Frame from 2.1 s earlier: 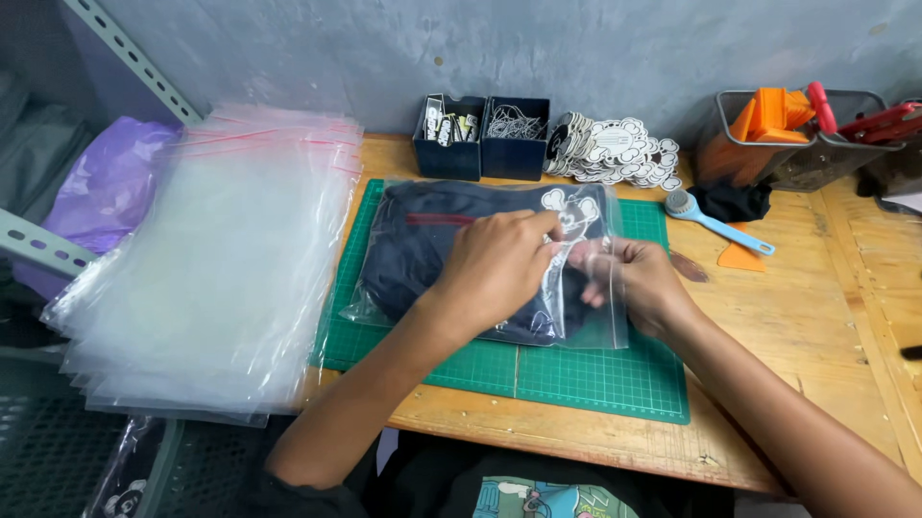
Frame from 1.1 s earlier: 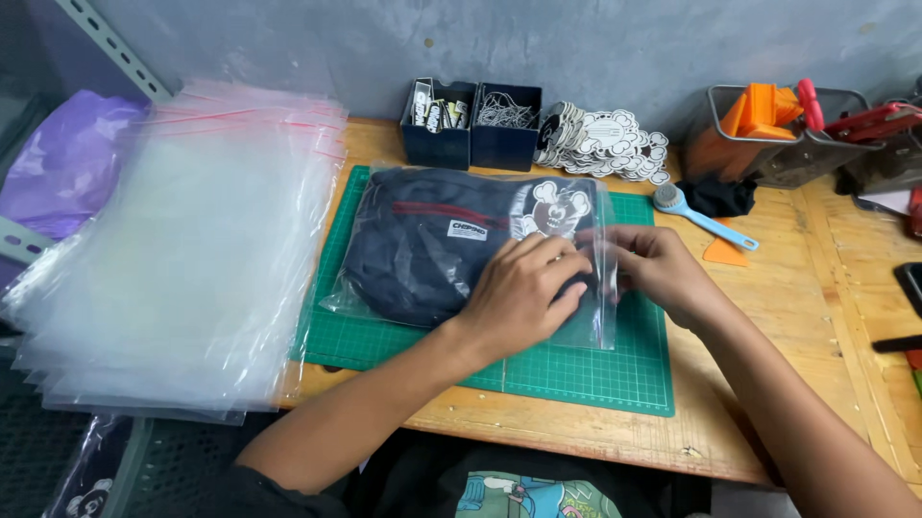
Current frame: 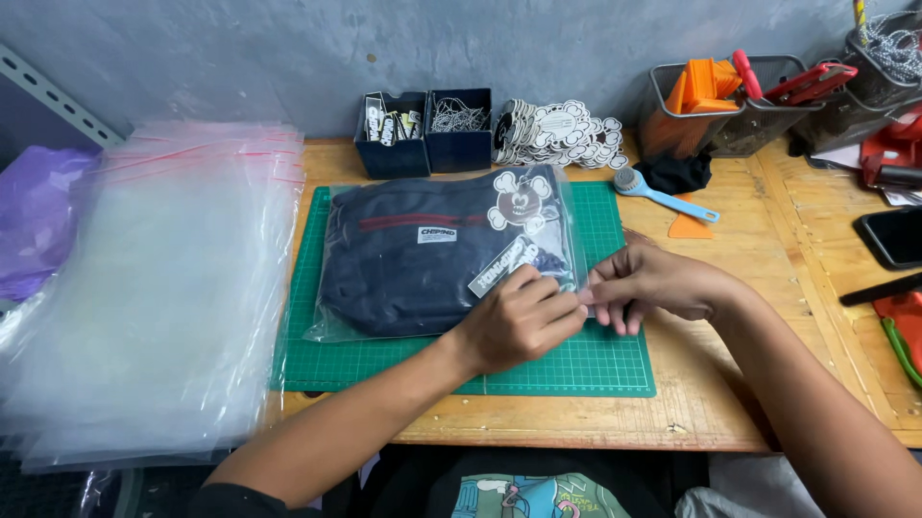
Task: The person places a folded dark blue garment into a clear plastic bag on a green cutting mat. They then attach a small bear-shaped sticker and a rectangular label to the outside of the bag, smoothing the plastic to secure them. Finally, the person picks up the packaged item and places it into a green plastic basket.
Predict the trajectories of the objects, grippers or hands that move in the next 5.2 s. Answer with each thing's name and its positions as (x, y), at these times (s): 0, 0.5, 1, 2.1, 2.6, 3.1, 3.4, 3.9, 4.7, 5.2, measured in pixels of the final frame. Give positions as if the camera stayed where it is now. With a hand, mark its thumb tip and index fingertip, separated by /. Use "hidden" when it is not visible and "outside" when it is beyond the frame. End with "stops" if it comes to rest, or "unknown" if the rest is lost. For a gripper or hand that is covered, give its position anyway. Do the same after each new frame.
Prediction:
left hand: (580, 302)/(574, 318) (587, 304)/(571, 317) (581, 307)/(582, 316) (586, 311)/(581, 319) (587, 316)/(580, 328) (582, 319)/(578, 321) (578, 327)/(578, 298) (574, 327)/(578, 304) (567, 221)/(554, 168) (556, 201)/(560, 185)
right hand: (583, 301)/(597, 317) (585, 301)/(597, 315) (587, 312)/(600, 323) (571, 271)/(575, 287) (575, 257)/(578, 278) (582, 254)/(583, 272) (585, 259)/(592, 275) (583, 248)/(586, 272) (573, 224)/(569, 182) (575, 182)/(574, 180)

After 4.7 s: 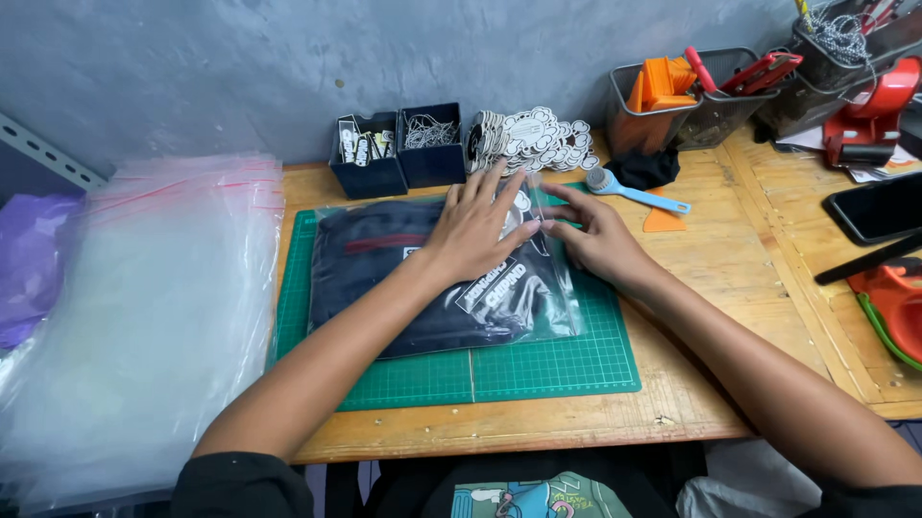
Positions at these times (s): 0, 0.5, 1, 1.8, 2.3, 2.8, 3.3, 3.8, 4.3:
left hand: (538, 223)/(522, 172) (527, 204)/(532, 189) (525, 206)/(524, 175) (531, 175)/(534, 179) (530, 176)/(534, 179) (537, 175)/(543, 175) (535, 179)/(542, 179) (533, 173)/(538, 174) (534, 188)/(539, 180)
right hand: (544, 226)/(538, 186) (544, 184)/(545, 183) (537, 177)/(537, 184) (541, 180)/(544, 190) (545, 189)/(552, 203) (549, 192)/(553, 200) stops

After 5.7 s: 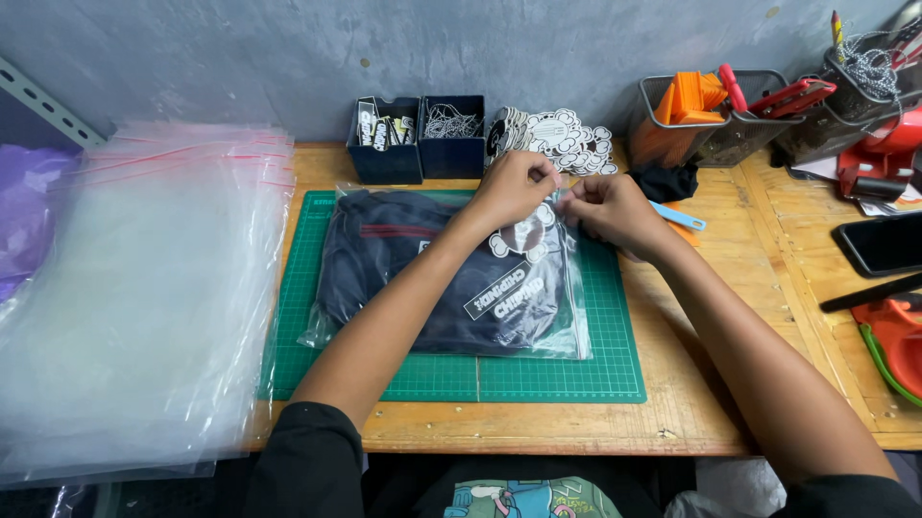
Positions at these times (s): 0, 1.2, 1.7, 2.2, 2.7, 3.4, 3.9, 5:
left hand: (556, 180)/(561, 180) (553, 172)/(556, 174) (550, 167)/(552, 170) (546, 168)/(549, 168) (548, 208)/(558, 180) (531, 211)/(552, 189) (525, 218)/(550, 192) (542, 213)/(550, 187)
right hand: (563, 207)/(563, 210) (564, 206)/(566, 221) (563, 207)/(562, 218) (563, 212)/(562, 222) (573, 229)/(573, 234) (578, 236)/(575, 234) (577, 239)/(573, 236) (567, 227)/(572, 212)

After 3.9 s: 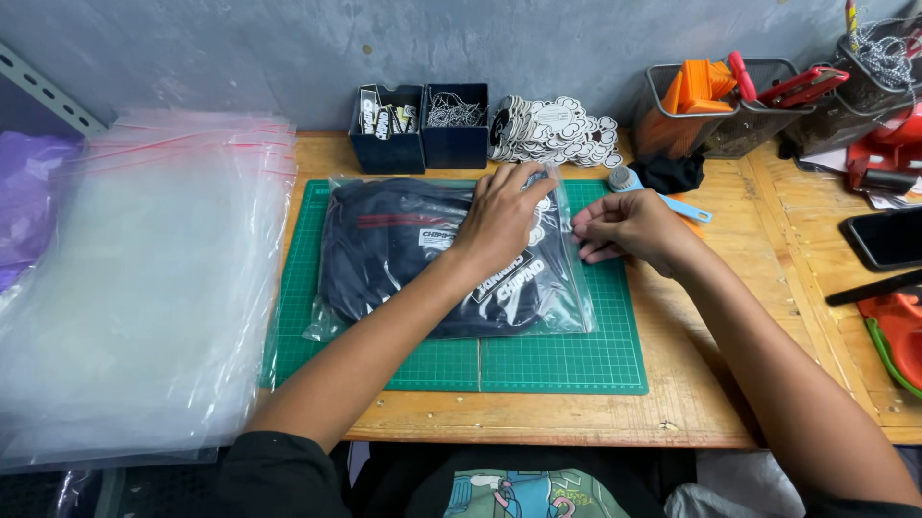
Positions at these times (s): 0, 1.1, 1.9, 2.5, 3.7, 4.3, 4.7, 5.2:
left hand: (528, 210)/(553, 184) (545, 205)/(553, 179) (559, 190)/(536, 151) (554, 198)/(550, 167) (552, 193)/(546, 169) (547, 184)/(538, 162) (543, 179)/(533, 156) (540, 174)/(528, 150)
right hand: (580, 231)/(576, 228) (570, 219)/(575, 204) (568, 215)/(569, 184) (566, 219)/(570, 225) (562, 225)/(565, 234) (565, 232)/(566, 241) (563, 234)/(565, 241) (565, 243)/(565, 255)

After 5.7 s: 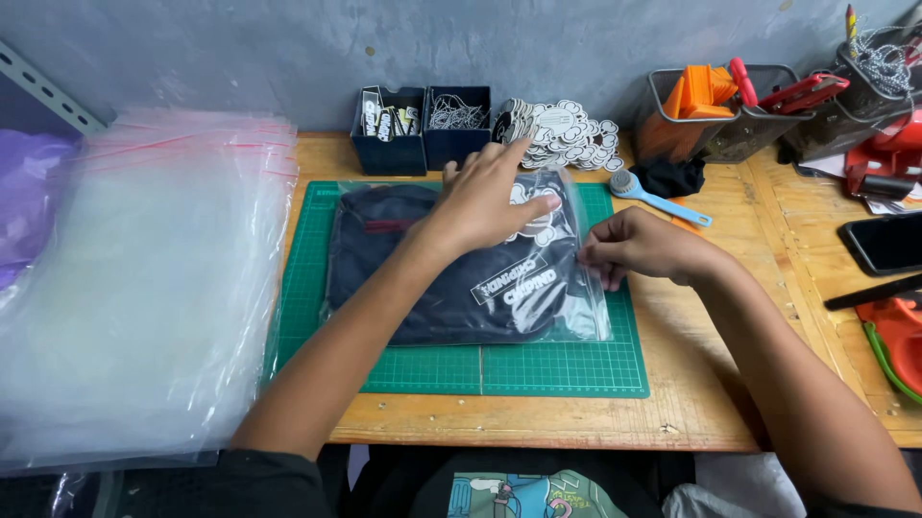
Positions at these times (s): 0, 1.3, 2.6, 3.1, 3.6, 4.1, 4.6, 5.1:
clear zip bag with dark blue pouch: (461, 260) (458, 261) (463, 258) (462, 263) (455, 264) (460, 265) (483, 263) (484, 264)
left hand: (550, 201)/(528, 140) (475, 279)/(456, 217) (477, 275)/(456, 217) (487, 276)/(461, 211) (600, 328)/(603, 344) (598, 343)/(594, 366) (622, 368)/(610, 382) (516, 283)/(494, 214)
right hand: (583, 258)/(586, 273) (511, 250)/(495, 212) (589, 273)/(601, 291) (597, 288)/(604, 306) (601, 306)/(617, 320) (595, 271)/(601, 283) (611, 231)/(612, 250) (604, 246)/(610, 271)

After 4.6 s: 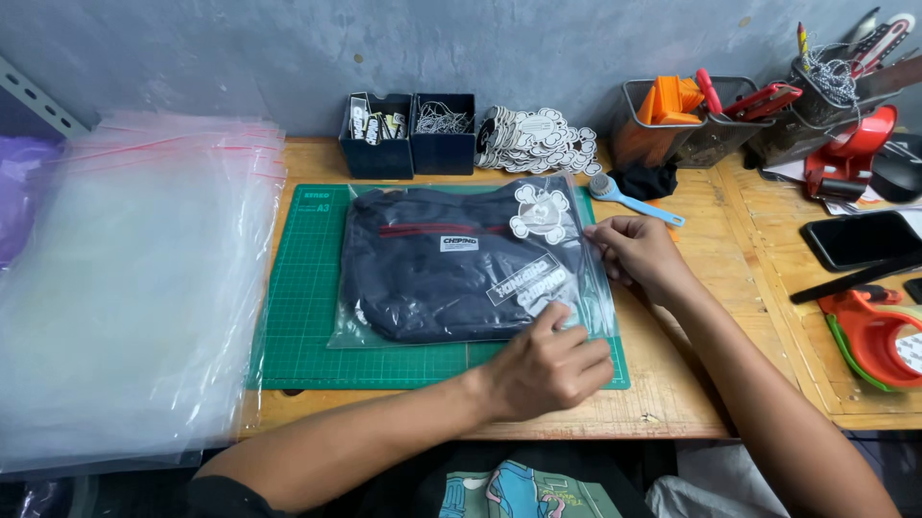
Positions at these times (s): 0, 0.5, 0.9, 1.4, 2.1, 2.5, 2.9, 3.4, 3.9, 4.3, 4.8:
left hand: (604, 356)/(592, 370) (502, 279)/(480, 214) (496, 294)/(473, 221) (494, 299)/(474, 223) (466, 257)/(439, 193) (466, 258)/(443, 202) (467, 259)/(443, 206) stops
right hand: (591, 232)/(592, 250) (585, 246)/(591, 269) (577, 195)/(576, 205) (566, 163)/(567, 177) (470, 245)/(483, 187) (469, 248)/(483, 192) (470, 248)/(484, 196) (471, 248)/(485, 202) (470, 249)/(485, 207) (470, 250)/(483, 209) (469, 251)/(478, 212)

